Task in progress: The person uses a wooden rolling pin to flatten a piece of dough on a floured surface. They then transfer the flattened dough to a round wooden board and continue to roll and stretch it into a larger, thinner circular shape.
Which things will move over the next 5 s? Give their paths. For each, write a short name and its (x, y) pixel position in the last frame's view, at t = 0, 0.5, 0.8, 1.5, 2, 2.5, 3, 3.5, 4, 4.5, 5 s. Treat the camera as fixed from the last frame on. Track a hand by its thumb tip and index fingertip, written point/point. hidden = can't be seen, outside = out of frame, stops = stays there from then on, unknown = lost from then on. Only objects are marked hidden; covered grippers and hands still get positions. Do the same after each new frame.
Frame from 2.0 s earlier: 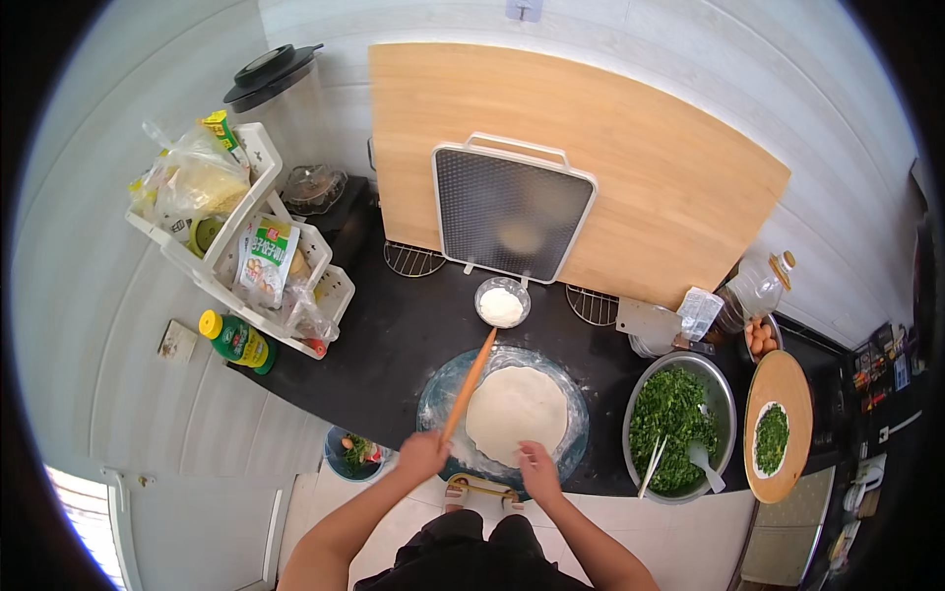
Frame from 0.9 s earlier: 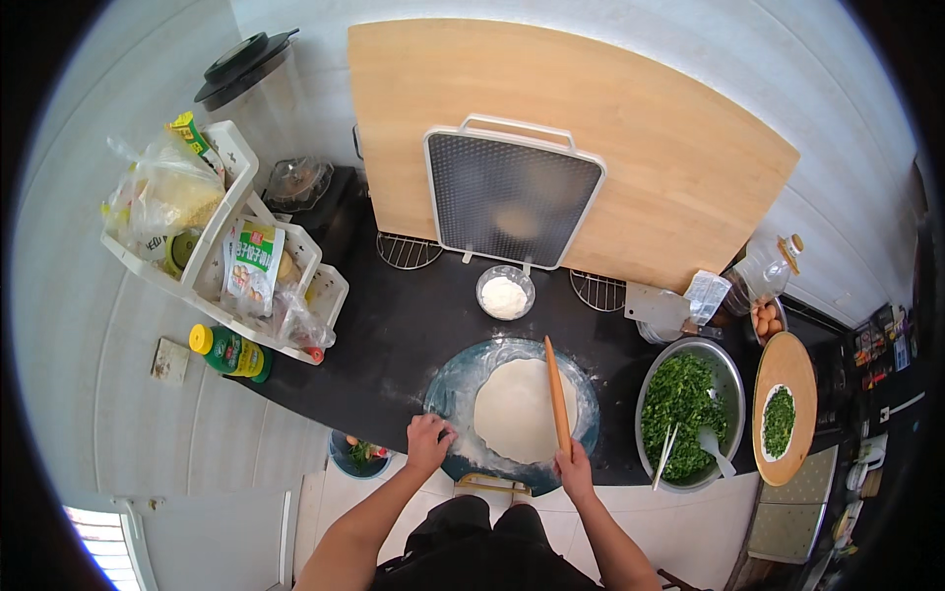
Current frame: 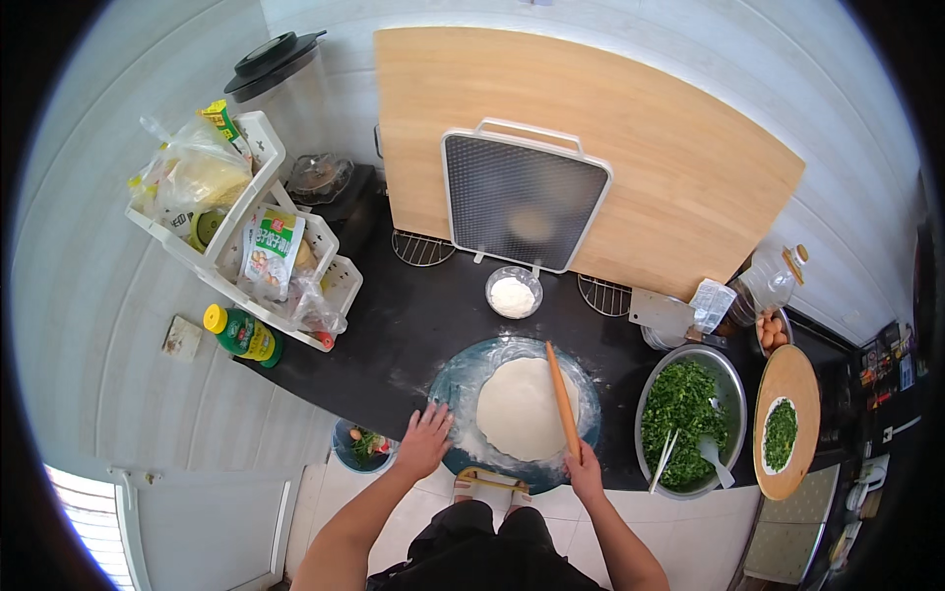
wooden rolling pin: (563, 400) (562, 403) (544, 405) (539, 405) (560, 395) (686, 451) (754, 484) (767, 454) (771, 441) (779, 434) (792, 420)
plain round dough sheet: (524, 408) (524, 408) (522, 407) (549, 392) (558, 400) (670, 454) (741, 486) (758, 456) (759, 440) stops
left hand: (441, 434)/(439, 411) (450, 423)/(446, 416) (485, 429)/(466, 425) (560, 416)/(564, 397) (514, 368)/(525, 373) (642, 431)/(644, 427) (720, 475)/(719, 474) (745, 449)/(743, 449) (739, 436)/(735, 438) stops
right hand: (565, 453)/(571, 438) (573, 457)/(579, 444) (560, 456)/(568, 438) (560, 451)/(562, 442) (590, 458)/(574, 458) (684, 520)/(668, 522) (744, 537)/(735, 536) (766, 501)/(768, 489) (773, 482)/(778, 467) (777, 473)/(784, 459) (786, 463)/(794, 448)

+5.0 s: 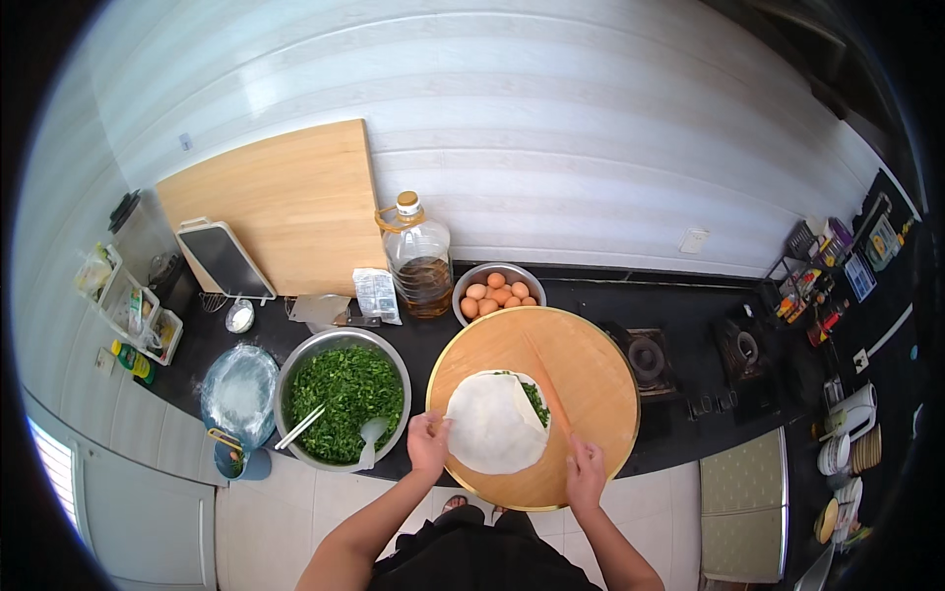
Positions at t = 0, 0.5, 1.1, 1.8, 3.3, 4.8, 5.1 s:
wooden rolling pin: (554, 399) (383, 379) (391, 405) (392, 396) (381, 395) (375, 386) (363, 403)
left hand: (446, 422)/(437, 418) (420, 417)/(419, 414) (389, 433)/(381, 426) (386, 415)/(380, 408) (386, 420)/(368, 404) (385, 394)/(378, 379) (408, 397)/(403, 382)
right hand: (569, 460)/(572, 438) (472, 464)/(472, 446) (489, 441)/(489, 420) (515, 439)/(517, 418) (532, 433)/(533, 415) (536, 425)/(541, 419) (547, 411)/(550, 410)

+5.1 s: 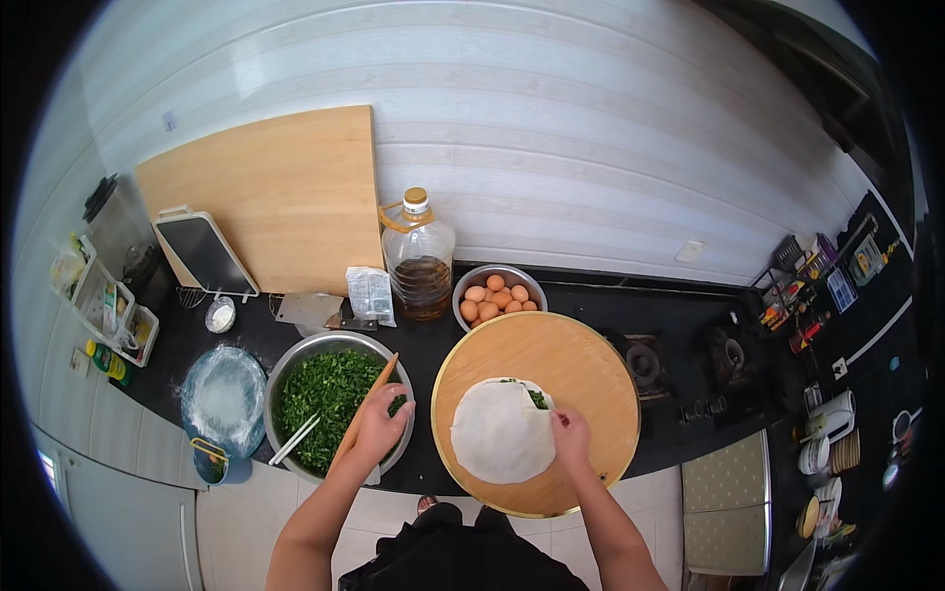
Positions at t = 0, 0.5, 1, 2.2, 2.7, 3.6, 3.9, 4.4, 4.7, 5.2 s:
left hand: (412, 407)/(406, 391) (460, 418)/(458, 410) (467, 405)/(459, 403) (474, 391)/(465, 393) (466, 396)/(463, 391) (469, 396)/(465, 392) (469, 397)/(463, 393) (468, 397)/(462, 394) (467, 398)/(462, 396) (459, 415)/(457, 417)
right hand: (551, 417)/(552, 415) (544, 402)/(546, 395) (526, 395)/(529, 393) (531, 389)/(536, 387) (517, 388)/(518, 382) (506, 386)/(510, 382) (504, 384)/(509, 381) (493, 384)/(499, 378) (485, 386)/(490, 379) (474, 393)/(478, 385)

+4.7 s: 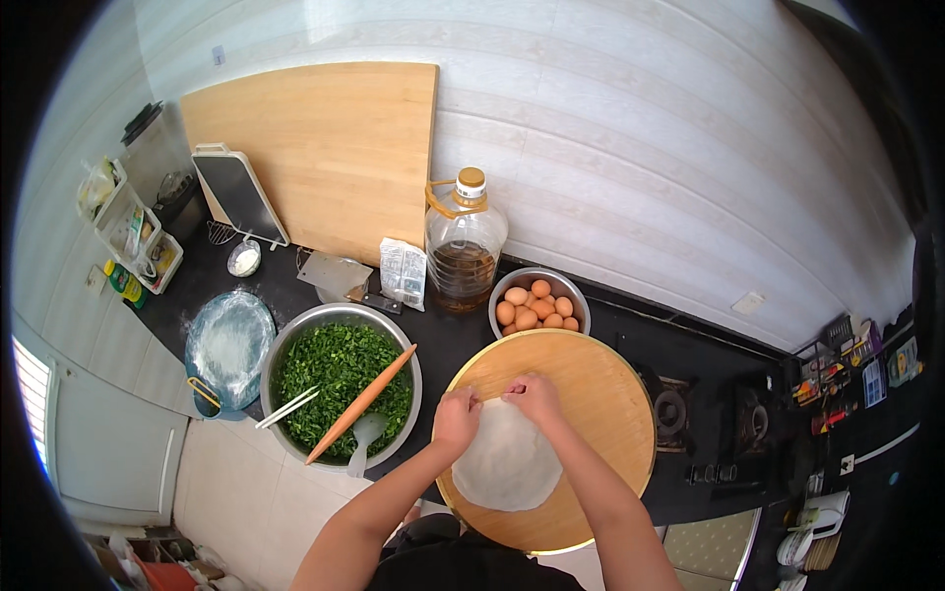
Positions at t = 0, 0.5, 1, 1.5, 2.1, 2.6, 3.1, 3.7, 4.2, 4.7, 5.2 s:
left hand: (479, 407)/(475, 404) (466, 423)/(462, 425) (460, 447)/(458, 433) (473, 467)/(462, 440) (475, 458)/(462, 425) (450, 450)/(440, 428) (464, 443)/(454, 434) (457, 462)/(456, 444) (460, 467)/(460, 447) (465, 472)/(460, 451) (465, 478)/(461, 452)
right hand: (502, 397)/(509, 391) (488, 403)/(495, 395) (480, 409)/(491, 397) (474, 414)/(487, 398) (488, 403)/(500, 394) (482, 464)/(481, 460) (492, 478)/(493, 469) (471, 488)/(474, 483) (469, 489)/(470, 485) (476, 497)/(478, 493) (478, 493)/(481, 496)

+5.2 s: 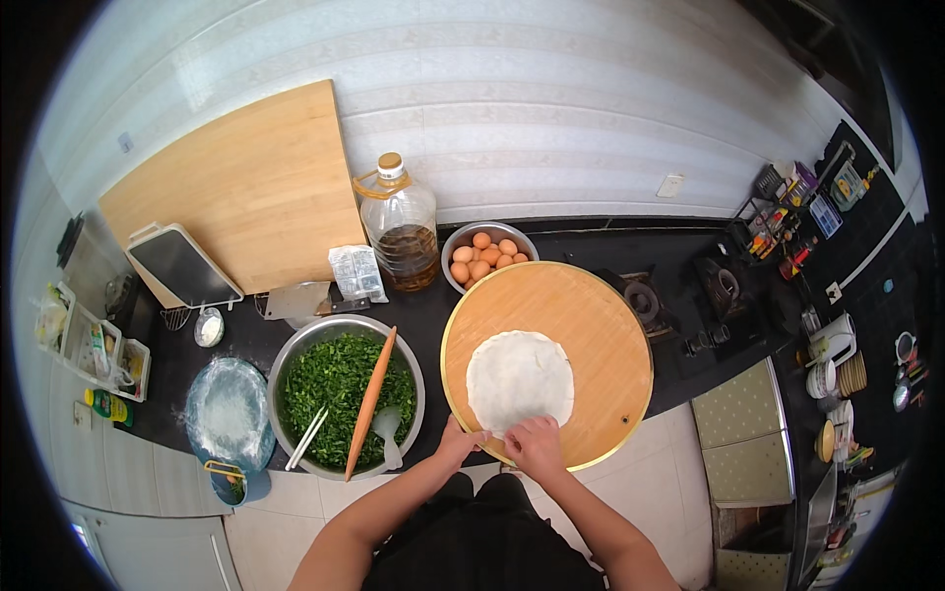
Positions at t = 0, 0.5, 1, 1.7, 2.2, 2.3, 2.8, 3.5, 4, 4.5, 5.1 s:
left hand: (491, 432)/(476, 412) (492, 433)/(476, 412) (490, 433)/(479, 416) (485, 426)/(477, 416) (498, 436)/(488, 418) (499, 435)/(486, 416) (505, 437)/(488, 419) (508, 435)/(479, 430) stops
right hand: (509, 437)/(513, 438) (504, 435)/(508, 436) (503, 439)/(507, 440) (504, 441)/(508, 440) (510, 444)/(510, 440) (516, 444)/(517, 439) (519, 451)/(516, 443) (539, 447)/(530, 437) (535, 446)/(525, 433) (556, 448)/(544, 433) (547, 447)/(537, 432)

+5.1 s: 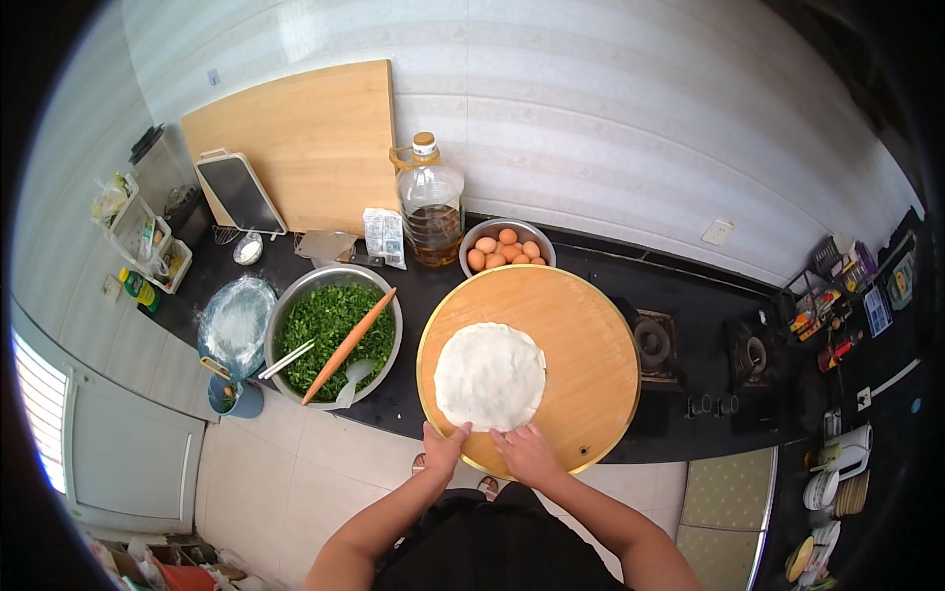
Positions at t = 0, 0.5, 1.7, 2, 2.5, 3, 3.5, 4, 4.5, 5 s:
left hand: (467, 424)/(446, 417) (467, 424)/(444, 417) (463, 425)/(444, 417) (463, 425)/(445, 418) (463, 423)/(444, 418) (465, 424)/(444, 418) (459, 422)/(441, 420) (461, 424)/(442, 420) (429, 408)/(410, 390) (486, 374)/(489, 363)
right hand: (496, 450)/(492, 431) (511, 446)/(506, 428) (520, 422)/(523, 420) (528, 431)/(525, 422) (526, 432)/(524, 418) (532, 422)/(530, 408) (532, 414)/(530, 402) (538, 404)/(537, 393) (538, 384)/(543, 380) (538, 380)/(542, 383)

